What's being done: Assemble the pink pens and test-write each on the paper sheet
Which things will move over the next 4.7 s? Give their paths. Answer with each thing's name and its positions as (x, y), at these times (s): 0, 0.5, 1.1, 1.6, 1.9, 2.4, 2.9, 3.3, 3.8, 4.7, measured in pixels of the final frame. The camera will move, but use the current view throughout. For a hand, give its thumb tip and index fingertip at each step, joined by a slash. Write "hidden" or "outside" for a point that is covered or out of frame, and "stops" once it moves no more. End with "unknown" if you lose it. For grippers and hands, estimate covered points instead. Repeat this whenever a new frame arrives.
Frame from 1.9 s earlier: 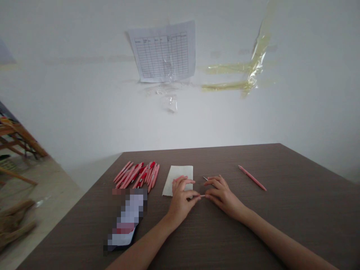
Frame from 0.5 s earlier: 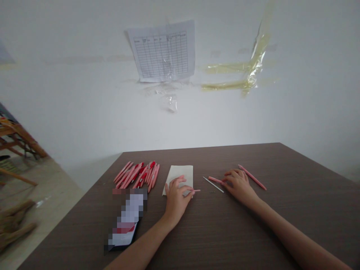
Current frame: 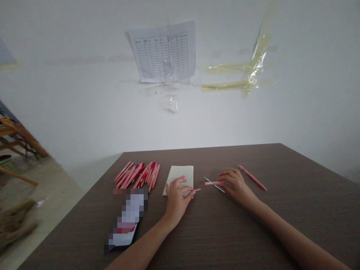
pink pen barrel: (214, 183) (211, 187) (209, 191) (209, 191) (210, 185) (216, 178) stops
right hand: (221, 183)/(218, 182) (220, 186)/(216, 185) (216, 189)/(213, 189) (215, 190)/(213, 189) (218, 184)/(215, 184) (221, 181)/(218, 181) (222, 182)/(221, 182) (224, 182)/(224, 183) (223, 182)/(224, 183) (215, 192)/(213, 194)

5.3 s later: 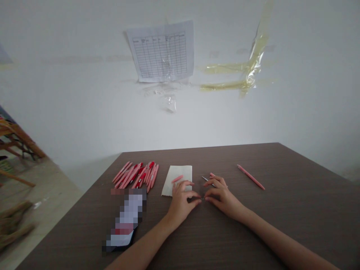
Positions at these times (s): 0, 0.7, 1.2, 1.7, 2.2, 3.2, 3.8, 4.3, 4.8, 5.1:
white pen refill: (210, 182) (210, 182) (212, 185) (211, 186) (207, 188) (207, 189) (206, 191) (206, 192) (207, 188) (211, 187)
tiny metal spring: (203, 197) (201, 197) (201, 197) (195, 191) (195, 190) (194, 189) (196, 191) (197, 192) (198, 188) (202, 187)
left hand: (199, 201)/(200, 199) (197, 198)/(198, 199) (196, 198)/(197, 198) (191, 192)/(193, 192) (190, 191)/(191, 191) (190, 190)/(191, 191) (192, 192)/(193, 192) (193, 193)/(194, 193) (188, 191)/(191, 190) (179, 187)/(180, 180)
right hand: (207, 197)/(205, 200) (212, 191)/(209, 190) (218, 187)/(218, 188) (220, 184)/(218, 187) (218, 186)/(216, 188) (218, 186)/(216, 189) (216, 189)/(213, 191) (215, 190)/(212, 192) (217, 187)/(214, 188) (219, 185)/(217, 185)

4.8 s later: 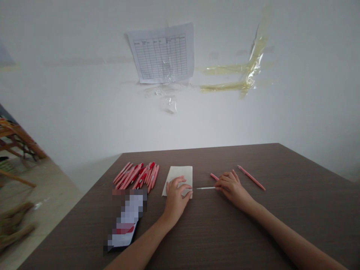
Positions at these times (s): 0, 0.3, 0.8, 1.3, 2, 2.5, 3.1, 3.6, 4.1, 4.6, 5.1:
pink pen tip section: (178, 179) (178, 179) (179, 179) (181, 183) (192, 185) (194, 188) (198, 191) (198, 191) (198, 192) (198, 191) (196, 187)
left hand: (189, 191)/(192, 189) (180, 186)/(181, 180) (176, 187)/(175, 181) (176, 186)/(177, 185) (187, 188)/(188, 187) (188, 189)/(190, 188) (192, 192)/(194, 191) (193, 192)/(194, 191) (193, 192)/(194, 192) (193, 192)/(194, 191) (190, 188)/(191, 187)
right hand: (218, 187)/(215, 188) (220, 185)/(217, 185) (220, 184)/(218, 185) (220, 184)/(218, 185) (220, 183)/(218, 183) (220, 183)/(217, 184) (216, 188)/(213, 188) (215, 191)/(212, 186) (216, 189)/(214, 191) (216, 188)/(215, 188) (220, 182)/(219, 178)

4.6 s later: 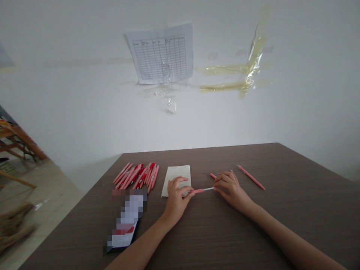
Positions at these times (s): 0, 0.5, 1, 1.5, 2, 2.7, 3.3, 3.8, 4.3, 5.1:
pink pen barrel: (214, 177) (214, 177) (217, 179) (217, 180) (216, 181) (212, 184) (210, 186) stops
white pen refill: (207, 189) (205, 185) (202, 184) (200, 182) (201, 183) (201, 186) hidden hidden hidden hidden
pink pen tip section: (197, 191) (195, 188) (192, 187) (190, 185) (191, 186) (193, 187) (194, 189) stops
left hand: (192, 192)/(193, 191) (189, 188)/(190, 187) (187, 187)/(188, 186) (186, 186)/(186, 185) (186, 186)/(187, 186) (188, 187)/(188, 186) (190, 188)/(190, 187) (190, 189)/(191, 189) stops
right hand: (215, 188)/(214, 189) (220, 182)/(218, 178) (223, 182)/(223, 183) (224, 181)/(223, 181) (224, 181)/(221, 180) (220, 184)/(218, 182) (218, 185)/(216, 183) (219, 186)/(215, 186) (219, 186)/(214, 186) (216, 189)/(213, 186)

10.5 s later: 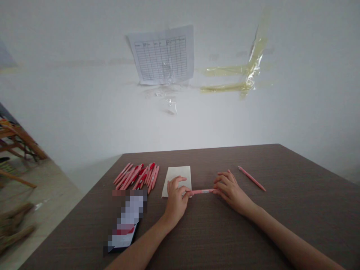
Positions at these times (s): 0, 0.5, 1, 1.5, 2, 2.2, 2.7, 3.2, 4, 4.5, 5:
pink pen barrel: (210, 191) (210, 191) (212, 187) (213, 184) (227, 181) (229, 180) stops
pink pen tip section: (195, 193) (195, 193) (196, 189) (198, 189) (222, 196) (224, 195) (224, 197) (224, 194) (225, 194) (225, 193) (223, 190)
small cream paper sheet: (178, 181) (178, 181) (178, 181) (178, 181) (178, 181) (178, 181) (178, 181) (179, 181) (180, 181) (191, 187) (197, 192)
left hand: (190, 190)/(191, 194) (189, 190)/(191, 195) (190, 190)/(191, 189) (193, 192)/(193, 192) (192, 191)/(193, 189) (191, 191)/(193, 189) (194, 200)/(198, 193) (193, 200)/(198, 193) (187, 193)/(186, 186) (192, 197)/(193, 188) (189, 195)/(191, 188)
right hand: (215, 191)/(213, 190) (215, 190)/(213, 191) (215, 188)/(214, 186) (217, 183)/(215, 181) (229, 172)/(228, 172) (231, 171)/(229, 170) (233, 168)/(236, 177) (235, 167)/(238, 176) (237, 168)/(238, 175) (229, 173)/(229, 168) (234, 168)/(226, 168)

